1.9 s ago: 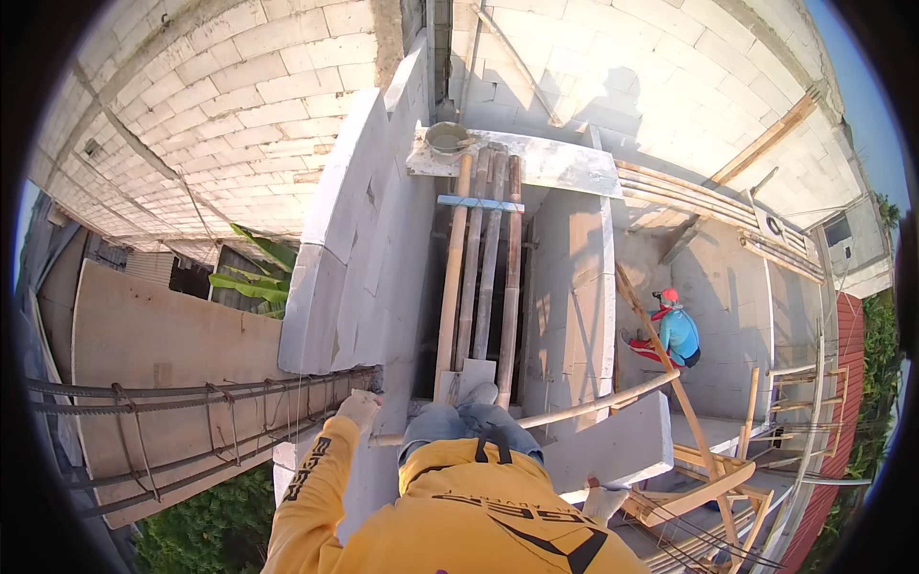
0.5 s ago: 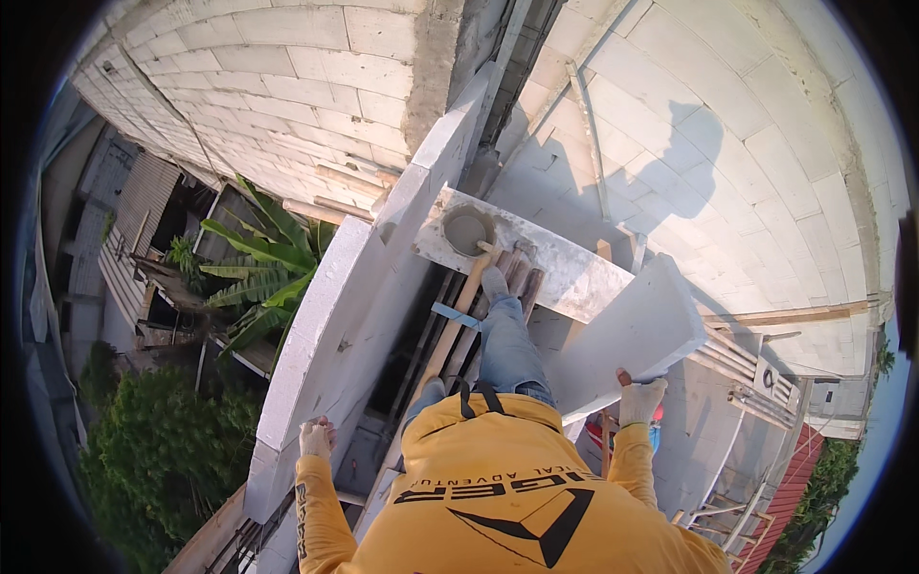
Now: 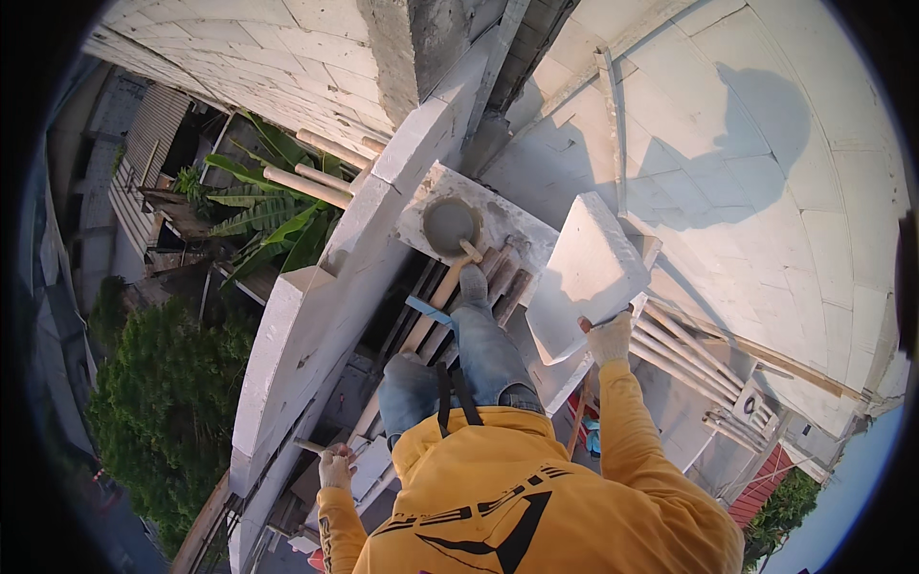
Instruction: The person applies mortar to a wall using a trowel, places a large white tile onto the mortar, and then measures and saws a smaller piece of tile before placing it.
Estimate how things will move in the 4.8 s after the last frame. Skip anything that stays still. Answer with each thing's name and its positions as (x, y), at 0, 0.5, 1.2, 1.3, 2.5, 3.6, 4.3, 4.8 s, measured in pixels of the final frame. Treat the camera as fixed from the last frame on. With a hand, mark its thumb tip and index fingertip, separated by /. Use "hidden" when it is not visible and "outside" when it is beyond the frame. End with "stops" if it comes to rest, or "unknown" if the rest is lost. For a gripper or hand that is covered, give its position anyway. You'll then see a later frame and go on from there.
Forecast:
large white block: (586, 277) (572, 248) (548, 243) stops
wooden-handled trowel: (468, 248) (468, 248) (468, 248) (468, 248) (465, 240) (462, 241) (469, 242) (477, 227)
left hand: (342, 451)/(343, 447) (357, 456)/(357, 453) (350, 471)/(359, 476) (351, 470)/(359, 476) (421, 388)/(398, 386) (439, 385)/(427, 391) (432, 387)/(420, 393) (430, 387)/(416, 387)
right hand: (584, 323)/(614, 304) (584, 272)/(603, 252) (558, 251)/(573, 237) (558, 251)/(573, 236) (476, 234)/(489, 228) (473, 238)/(488, 233) (471, 256)/(477, 244) (473, 249)/(480, 242)

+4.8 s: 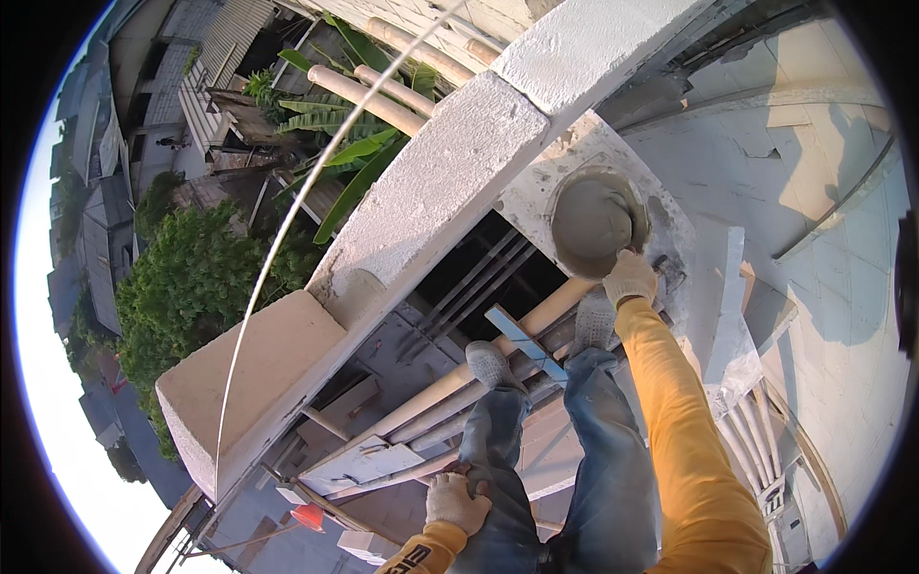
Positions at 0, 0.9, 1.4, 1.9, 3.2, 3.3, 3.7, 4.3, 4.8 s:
wooden-handled trowel: (630, 240) (613, 238) (523, 175) (592, 105) (621, 227) (611, 224) (588, 248) (724, 12) (681, 12)
left hand: (485, 485)/(464, 469) (505, 486)/(485, 471) (520, 487)/(503, 477) (520, 487)/(501, 476) (483, 482)/(465, 467) (476, 478)/(461, 461) (475, 474)/(458, 458) (493, 472)/(471, 456) (500, 476)/(476, 464)
right hand: (611, 269)/(623, 260) (672, 321)/(689, 275) (603, 198)/(553, 151) (692, 155)/(657, 95) (613, 267)/(627, 253) (592, 263)/(605, 255) (595, 290)/(610, 295) (713, 25)/(700, 30) (660, 7)/(653, 22)

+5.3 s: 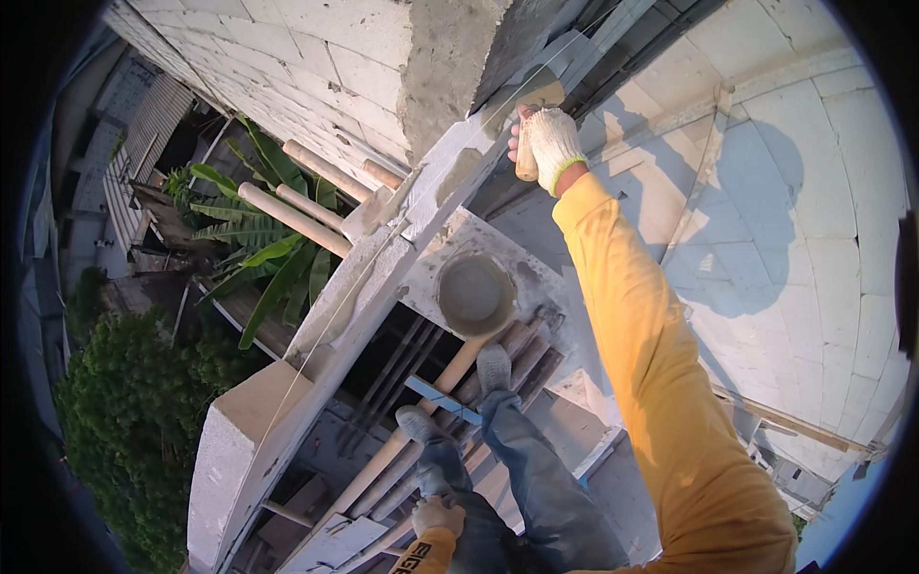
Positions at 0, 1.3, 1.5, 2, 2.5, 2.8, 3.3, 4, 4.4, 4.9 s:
wooden-handled trowel: (537, 103) (477, 312) (495, 317) (449, 209) (502, 132) (404, 224) (502, 296) (470, 332) (301, 385) (311, 412)
left hand: (455, 503)/(434, 501) (442, 505)/(423, 501) (444, 504)/(426, 503) (461, 502)/(442, 499) (469, 504)/(449, 502) (468, 503)/(450, 502) (453, 510)/(438, 507) (436, 505)/(423, 501) (444, 508)/(428, 505) (447, 509)/(432, 506)
right hand: (518, 105)/(516, 116) (488, 329)/(498, 327) (516, 348)/(522, 343) (519, 220)/(506, 200) (556, 172)/(546, 140) (469, 231)/(457, 211) (526, 326)/(527, 314) (497, 360)/(502, 349) (351, 423)/(343, 404) (344, 451)/(338, 428)

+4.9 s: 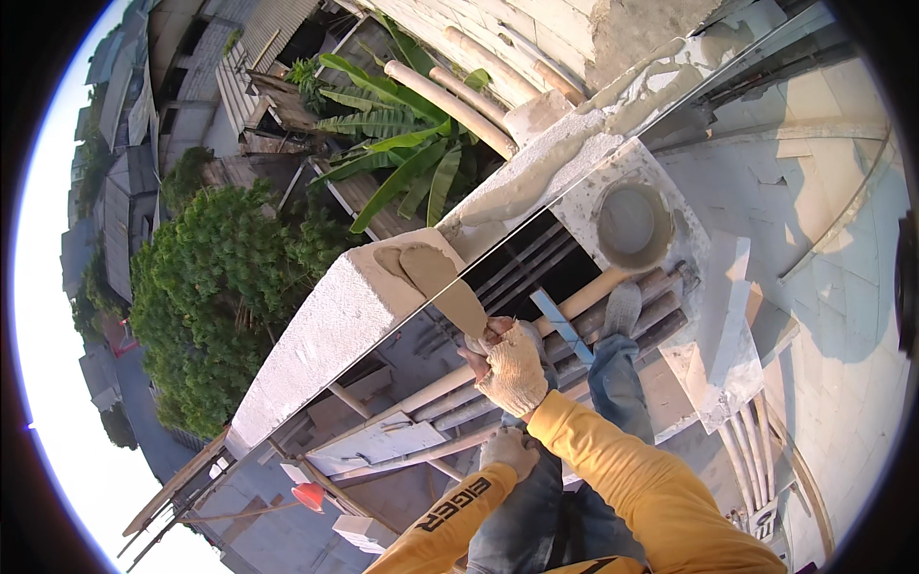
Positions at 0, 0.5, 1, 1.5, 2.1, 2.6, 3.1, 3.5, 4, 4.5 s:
large white block: (725, 304) (725, 304) (725, 304) (725, 304) (725, 304) (725, 304) (731, 284) (755, 290) hidden hidden
wooden-handled trowel: (452, 298) (651, 241) (627, 254) (429, 284) (505, 335) (614, 253) stops
left hand: (532, 444)/(516, 435) (530, 442)/(515, 431) (525, 440)/(509, 430) (535, 442)/(517, 434) (527, 443)/(511, 433) (525, 438)/(508, 427) (511, 417)/(499, 400) (525, 409)/(509, 386) (809, 451)/(824, 367) (724, 550)/(708, 471)
right hand: (465, 354)/(469, 326) (641, 263)/(646, 256) (635, 286)/(647, 284) (458, 337)/(461, 312) (509, 377)/(522, 357) (629, 297)/(638, 295) (712, 329)/(742, 313) (727, 357)/(759, 335) unknown

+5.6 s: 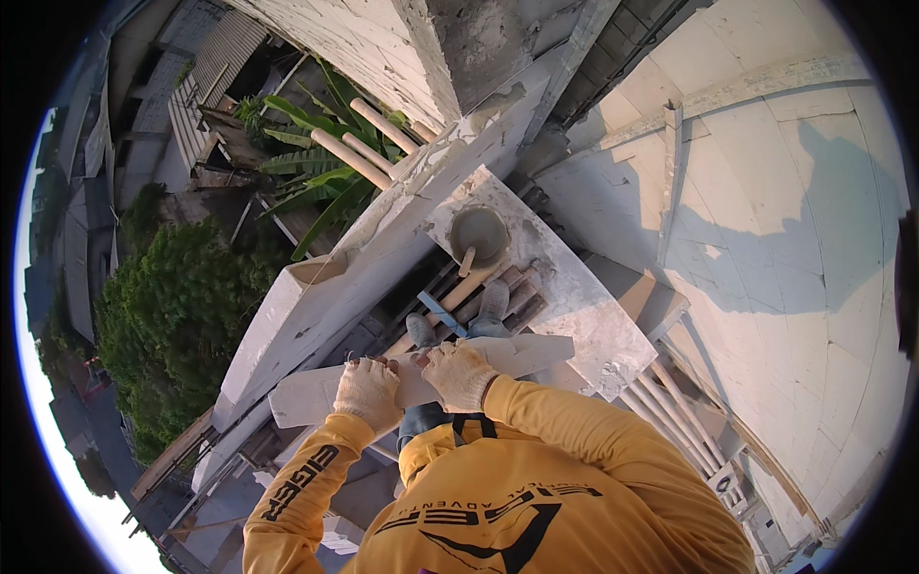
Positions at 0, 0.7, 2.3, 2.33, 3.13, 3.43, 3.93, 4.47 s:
large white block: (419, 377) (552, 332) (306, 180) (307, 181) (324, 207) (332, 201) (356, 199) (370, 200)
left hand: (397, 400)/(387, 373) (373, 399)/(343, 374) (473, 437)/(473, 437) (477, 437)/(476, 436) (486, 409)/(482, 407) (495, 405)/(496, 403) (518, 422)/(515, 416) (537, 428)/(538, 428)
right hand: (446, 396)/(427, 362) (605, 381)/(622, 333) (374, 131)/(307, 94) (373, 132)/(308, 95) (372, 155)/(308, 128) (384, 151)/(320, 127) (406, 153)/(350, 132) (420, 162)/(372, 139)

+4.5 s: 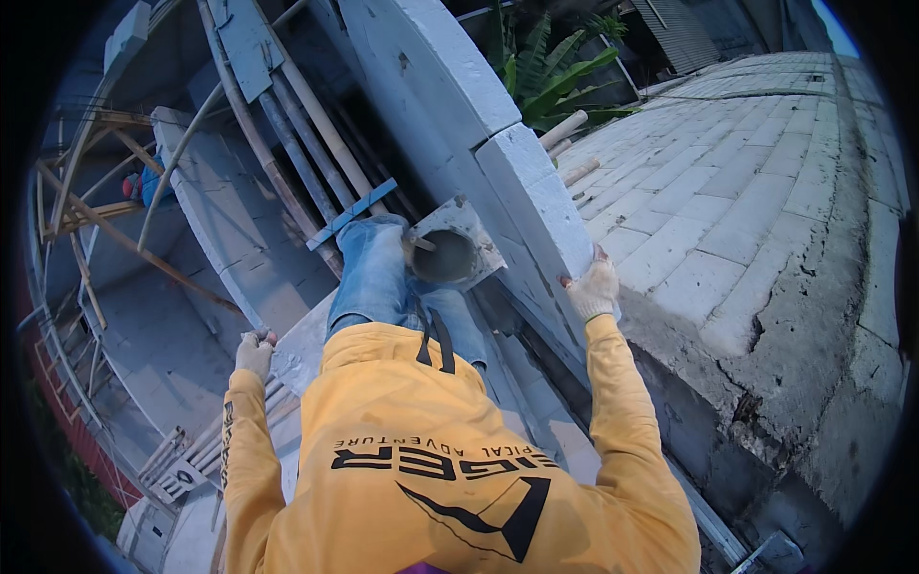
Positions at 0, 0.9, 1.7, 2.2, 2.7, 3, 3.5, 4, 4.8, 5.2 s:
large white block: (538, 212) (533, 213) (542, 215) (563, 258) (554, 264) (555, 265) (551, 257) stops
left hand: (269, 337)/(266, 333) (287, 336)/(278, 335) (329, 261)/(319, 255) (515, 156)/(522, 124) (507, 150)/(512, 124) (505, 146)/(505, 122) stops
right hand: (562, 279)/(595, 245) (557, 278)/(590, 245) (565, 277)/(606, 249) (535, 392)/(546, 387) (565, 332)/(566, 339) (564, 337)/(566, 339) (560, 335)/(560, 334) (560, 325)/(557, 329) stops

